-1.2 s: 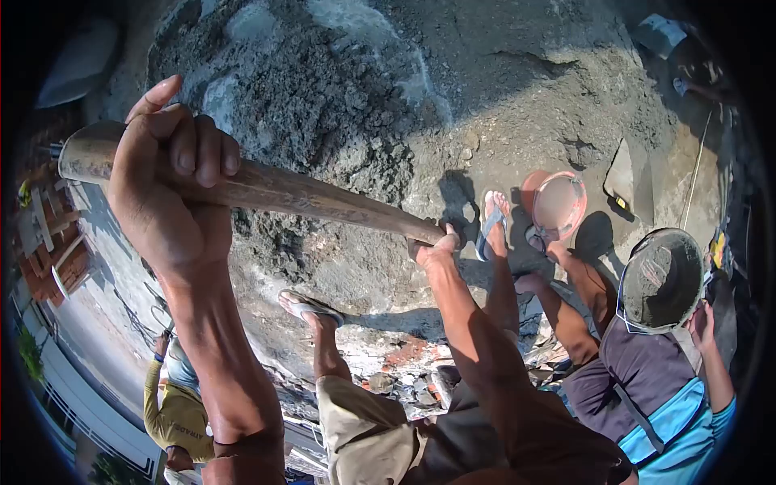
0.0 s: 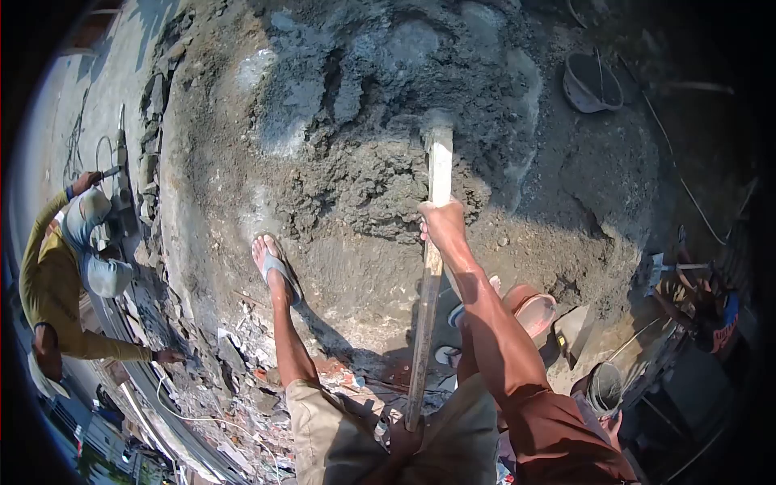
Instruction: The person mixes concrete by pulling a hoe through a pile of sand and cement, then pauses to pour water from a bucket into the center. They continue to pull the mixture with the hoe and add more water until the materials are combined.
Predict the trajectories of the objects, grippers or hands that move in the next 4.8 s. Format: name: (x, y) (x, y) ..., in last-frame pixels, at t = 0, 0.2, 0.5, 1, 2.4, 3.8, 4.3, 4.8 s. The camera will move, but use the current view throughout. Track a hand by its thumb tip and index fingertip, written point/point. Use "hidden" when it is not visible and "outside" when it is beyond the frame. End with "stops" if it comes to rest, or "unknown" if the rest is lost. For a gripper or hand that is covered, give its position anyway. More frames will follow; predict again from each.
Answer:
wooden-handled hoe: (433, 261) (458, 257) (425, 187) (433, 275) (437, 258) (482, 249) (490, 292) (429, 293)
left hand: (424, 417)/(414, 413) (422, 420)/(414, 411) (432, 341)/(423, 343) (395, 369)/(387, 357) (413, 429)/(405, 431) (394, 396)/(385, 378) (334, 393)/(329, 387) (292, 431)/(277, 424)
right hand: (421, 203)/(427, 204) (440, 190)/(448, 191) (408, 89)/(411, 98) (409, 233)/(419, 223) (434, 203)/(435, 206) (509, 162)/(510, 167) (531, 251)/(527, 256) (451, 246)/(450, 252)

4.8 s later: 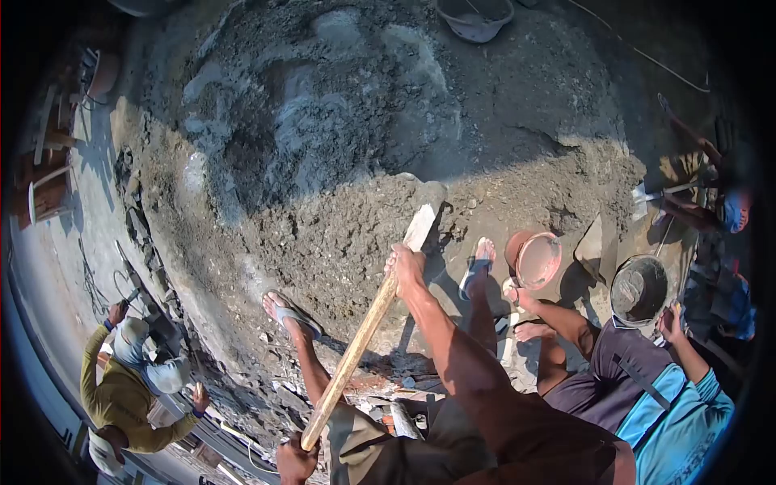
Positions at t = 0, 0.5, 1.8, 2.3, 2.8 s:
wooden-handled hoe: (386, 291) (398, 191) (341, 354) (324, 334) (371, 284)
left hand: (317, 439)/(305, 436) (363, 335)/(352, 331) (106, 353)/(118, 324) (334, 258)/(329, 245) unknown
right hand: (394, 241)/(396, 247) (413, 109)/(415, 115) (397, 329)/(395, 333) (347, 351)/(345, 353) (372, 286)/(360, 282)

